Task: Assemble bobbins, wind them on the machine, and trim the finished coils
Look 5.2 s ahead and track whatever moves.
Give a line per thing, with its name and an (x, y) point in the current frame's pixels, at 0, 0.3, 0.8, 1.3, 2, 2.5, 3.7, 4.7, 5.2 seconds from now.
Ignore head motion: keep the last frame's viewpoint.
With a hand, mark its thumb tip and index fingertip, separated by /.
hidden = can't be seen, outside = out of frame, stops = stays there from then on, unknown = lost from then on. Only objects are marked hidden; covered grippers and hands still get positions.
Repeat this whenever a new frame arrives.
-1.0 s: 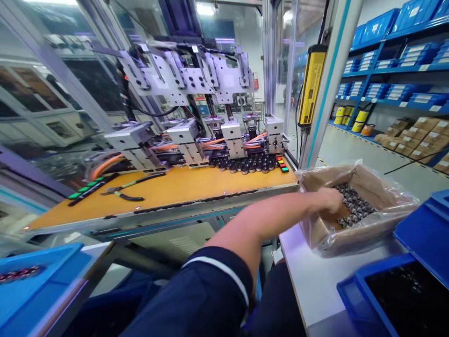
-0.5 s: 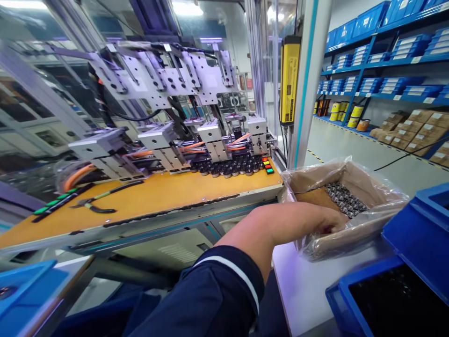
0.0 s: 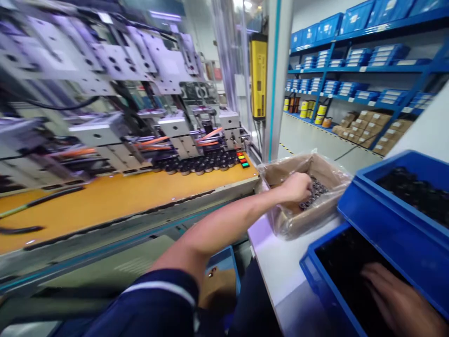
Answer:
silver metal stator core: hidden (281, 248) outside outside outside outside outside outside (219, 317)
black plastic bobbin cap: hidden hidden outside outside outside outside outside outside (214, 315)
left hand: (315, 198)/(313, 195) (279, 267)/(274, 247) outside/(245, 327) outside outside outside outside outside outside/(236, 306)
right hand: (373, 288)/(360, 279) (360, 279)/(352, 271) outside outside outside outside outside unknown

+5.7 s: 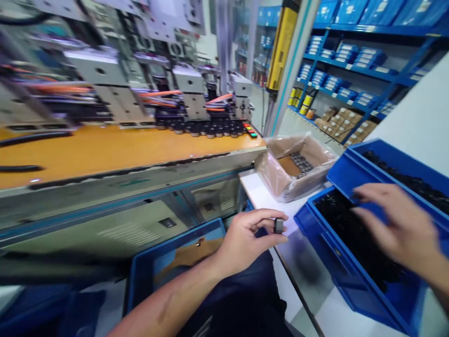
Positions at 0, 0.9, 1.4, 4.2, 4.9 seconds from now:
silver metal stator core: (279, 226) (294, 245) (300, 254) hidden hidden
black plastic bobbin cap: (274, 226) (290, 243) hidden hidden hidden
black plastic bobbin cap: (356, 196) (301, 249) (301, 248) hidden hidden
left hand: (288, 239)/(286, 219) (303, 265)/(305, 236) (305, 268)/(307, 246) unknown
right hand: (355, 210)/(352, 197) (305, 258)/(302, 248) (309, 258)/(304, 250) unknown

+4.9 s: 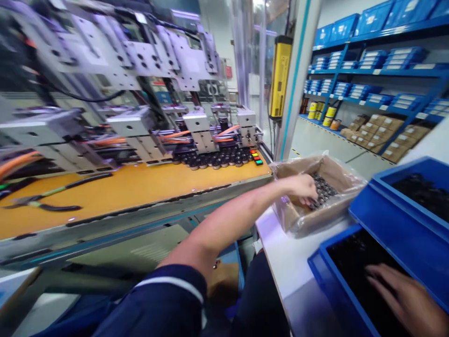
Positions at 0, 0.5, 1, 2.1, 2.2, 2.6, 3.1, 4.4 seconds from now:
silver metal stator core: hidden (261, 305) outside outside outside outside outside outside
black plastic bobbin cap: hidden (334, 280) outside outside outside outside outside outside
left hand: (317, 201)/(313, 200) outside/(270, 293) outside outside outside outside outside outside
right hand: (373, 284)/(362, 273) (341, 283)/(339, 280) outside outside outside outside outside outside

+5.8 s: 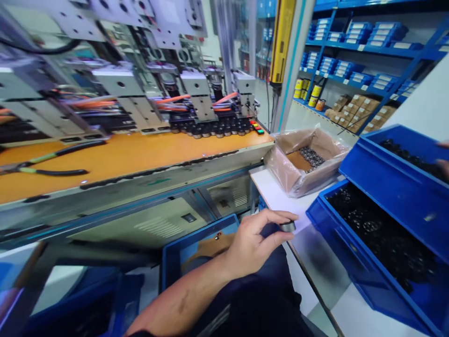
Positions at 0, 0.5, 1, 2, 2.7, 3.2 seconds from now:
silver metal stator core: (288, 227) (274, 218) (294, 223) (299, 244) (303, 254) (305, 241)
black plastic bobbin cap: hidden (270, 218) (290, 222) (293, 243) hidden hidden
black plastic bobbin cap: hidden hidden hidden (306, 245) (303, 247) (304, 234)
left hand: (294, 238)/(291, 228) (287, 236)/(283, 214) (303, 241)/(302, 214) (309, 263)/(306, 232) (305, 263)/(311, 246) (298, 244)/(303, 221)

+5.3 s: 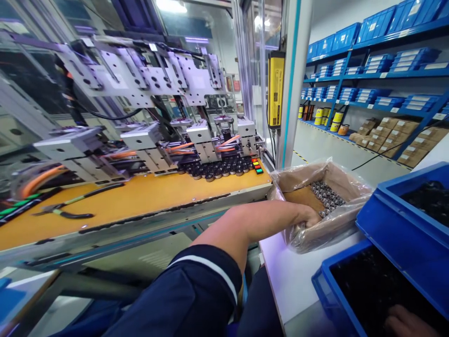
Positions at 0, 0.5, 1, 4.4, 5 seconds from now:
silver metal stator core: hidden (316, 215) outside outside hidden

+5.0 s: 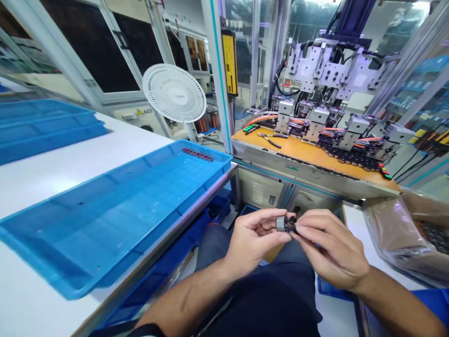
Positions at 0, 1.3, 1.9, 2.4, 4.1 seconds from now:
silver metal stator core: (281, 224) (297, 63) (307, 62) (305, 87) hidden
black plastic bobbin cap: (291, 225) (298, 63) (306, 61) (306, 87) hidden
cutters with black and green handles: (269, 139) (269, 139) (269, 139) (269, 139) (280, 115)
left hand: (293, 239)/(287, 213) (303, 68)/(299, 62) (305, 61)/(306, 71) (303, 89)/(305, 91) unknown
right hand: (298, 234)/(293, 235) (302, 74)/(301, 49) (310, 63)/(311, 50) (307, 86)/(306, 83) (292, 91)/(276, 103)

